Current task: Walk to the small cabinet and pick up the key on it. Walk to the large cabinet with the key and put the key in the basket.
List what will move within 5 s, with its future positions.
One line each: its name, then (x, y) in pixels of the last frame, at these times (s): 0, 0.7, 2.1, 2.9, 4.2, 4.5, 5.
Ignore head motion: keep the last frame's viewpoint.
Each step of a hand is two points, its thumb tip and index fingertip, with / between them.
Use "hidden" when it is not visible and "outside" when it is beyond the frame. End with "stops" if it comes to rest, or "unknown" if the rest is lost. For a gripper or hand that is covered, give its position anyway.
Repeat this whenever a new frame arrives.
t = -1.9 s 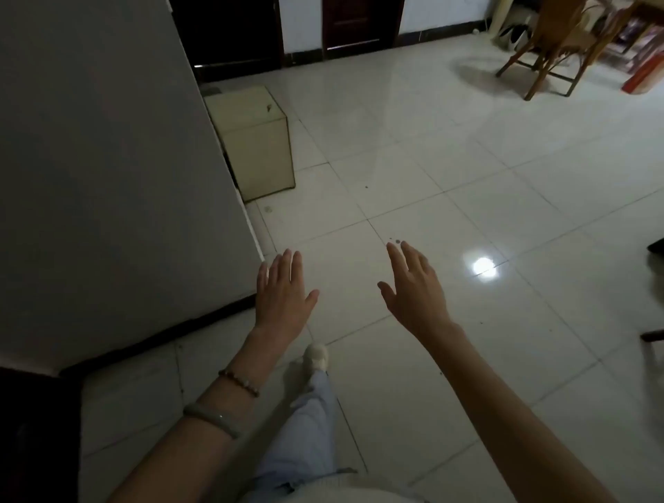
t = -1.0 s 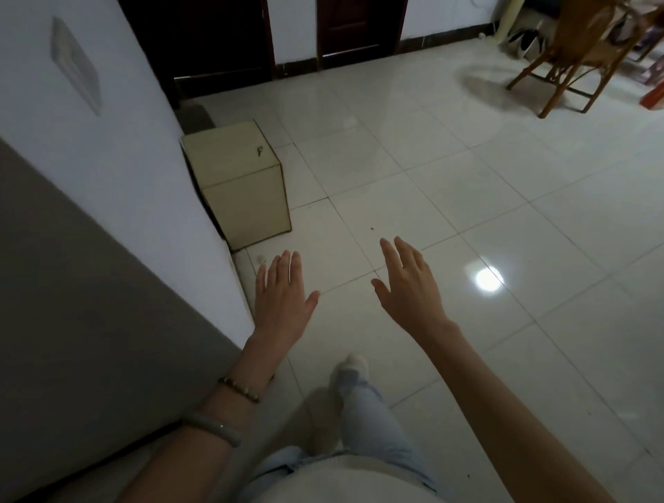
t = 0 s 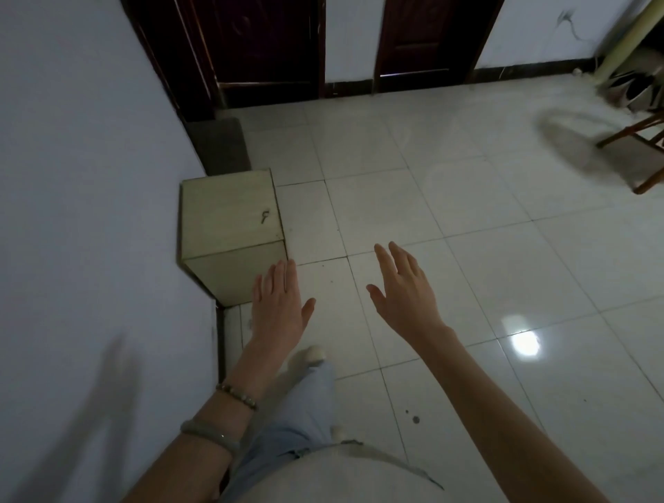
silver key: (265, 217) (265, 217) (265, 217) (264, 216) (289, 141) (326, 162) (376, 203)
left hand: (313, 294)/(286, 257) (286, 157)/(265, 136) (267, 189)/(243, 193) (270, 221)/(250, 227) (306, 171)/(298, 193) (355, 189)/(364, 211) (407, 222)/(432, 245)
right hand: (368, 285)/(380, 243) (318, 141)/(317, 115) (271, 178)/(264, 178) (266, 211)/(266, 211) (278, 140)/(278, 139) (320, 159)/(318, 161) (381, 202)/(376, 205)

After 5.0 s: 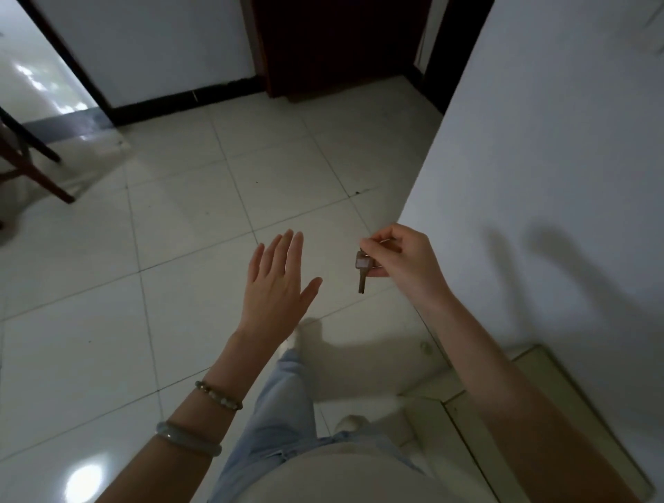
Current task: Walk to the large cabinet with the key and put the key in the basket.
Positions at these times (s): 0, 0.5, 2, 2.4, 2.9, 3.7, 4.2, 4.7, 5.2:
silver key: (363, 269) (298, 159) (341, 1) outside outside outside outside outside outside
left hand: (318, 277)/(293, 237) (259, 168)/(241, 135) (317, 11)/outside outside outside outside outside outside outside
right hand: (361, 242)/(366, 247) (292, 128)/(296, 134) outside outside outside outside outside outside outside

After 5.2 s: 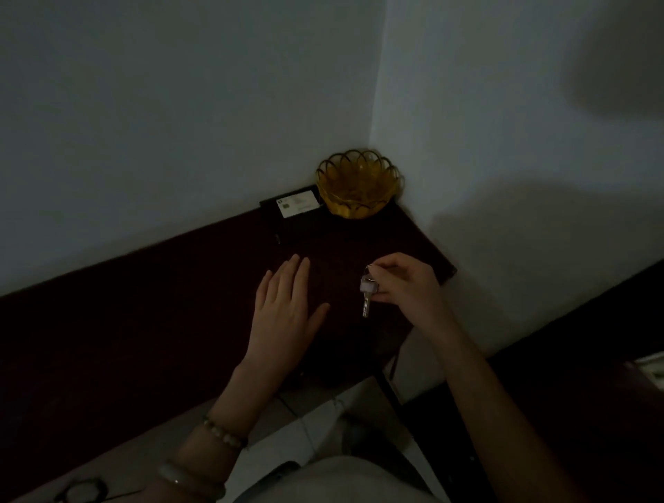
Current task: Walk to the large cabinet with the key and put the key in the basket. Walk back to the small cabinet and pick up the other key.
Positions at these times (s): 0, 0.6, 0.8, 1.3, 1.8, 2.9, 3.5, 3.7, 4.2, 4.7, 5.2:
silver key: (367, 292) (363, 185) (354, 182) (357, 195) hidden hidden hidden hidden hidden hidden hidden
left hand: (323, 307)/(301, 262) (316, 242)/(289, 209) (306, 237)/(276, 205) (302, 238)/(272, 208) (278, 244)/(241, 214) outside unknown
right hand: (370, 268)/(367, 268) (363, 166)/(362, 165) (352, 165)/(349, 166) (354, 182)/(349, 184) (320, 203)/(312, 173) outside unknown

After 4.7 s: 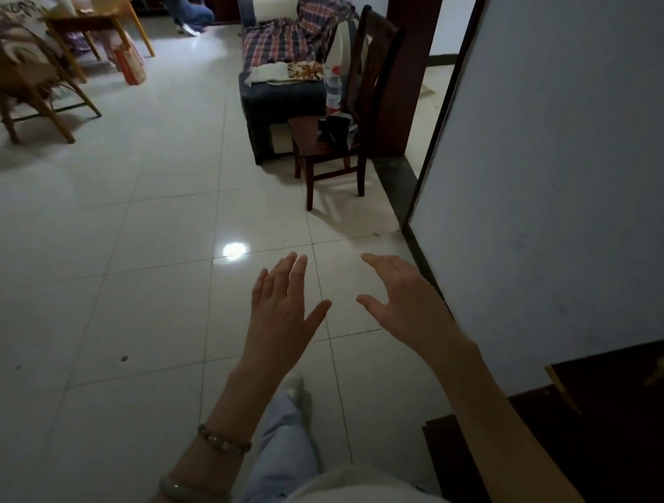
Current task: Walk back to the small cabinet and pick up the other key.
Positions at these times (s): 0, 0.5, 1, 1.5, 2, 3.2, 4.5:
long brass key: (656, 376) (656, 376) (656, 376) (656, 376) (656, 376) hidden (461, 367)
left hand: (330, 302)/(302, 257) (328, 198)/(324, 162) (423, 193)/(435, 163) (539, 224)/(570, 200) (610, 270)/outside (610, 284)/outside (512, 326)/(560, 367)
right hand: (355, 296)/(362, 250) (346, 189)/(365, 160) (444, 194)/(474, 175) (559, 233)/(608, 226) (621, 299)/outside (661, 308)/(650, 329) (471, 359)/(488, 372)

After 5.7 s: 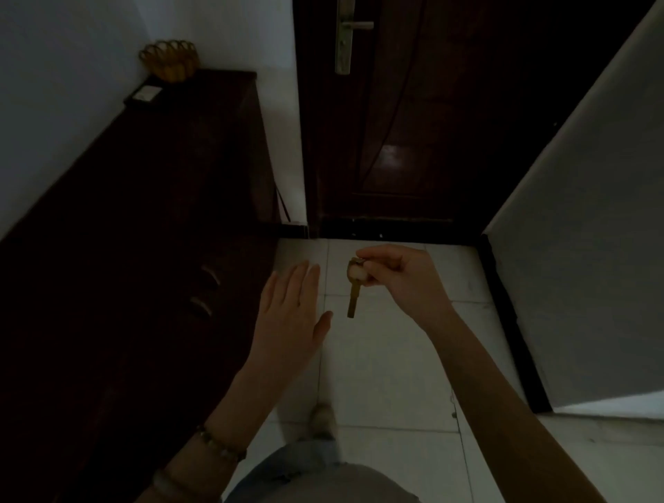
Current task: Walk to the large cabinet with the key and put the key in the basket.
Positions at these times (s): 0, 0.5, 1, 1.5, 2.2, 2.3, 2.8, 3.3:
long brass key: (356, 284) (345, 187) (337, 108) (289, 89) (214, 54) (207, 53) (177, 47) (175, 66)
left hand: (324, 317)/(310, 274) (315, 208)/(301, 179) (312, 136)/(293, 113) (273, 104)/(252, 85) (199, 72)/(175, 52) (193, 71)/(168, 53) (174, 68)/(150, 55) (169, 73)/(143, 60)
right hand: (368, 265)/(358, 251) (352, 168)/(342, 160) (338, 91)/(330, 85) (288, 74)/(280, 69) (209, 43)/(201, 32) (202, 41)/(195, 32) (175, 34)/(168, 31) (170, 56)/(165, 56)

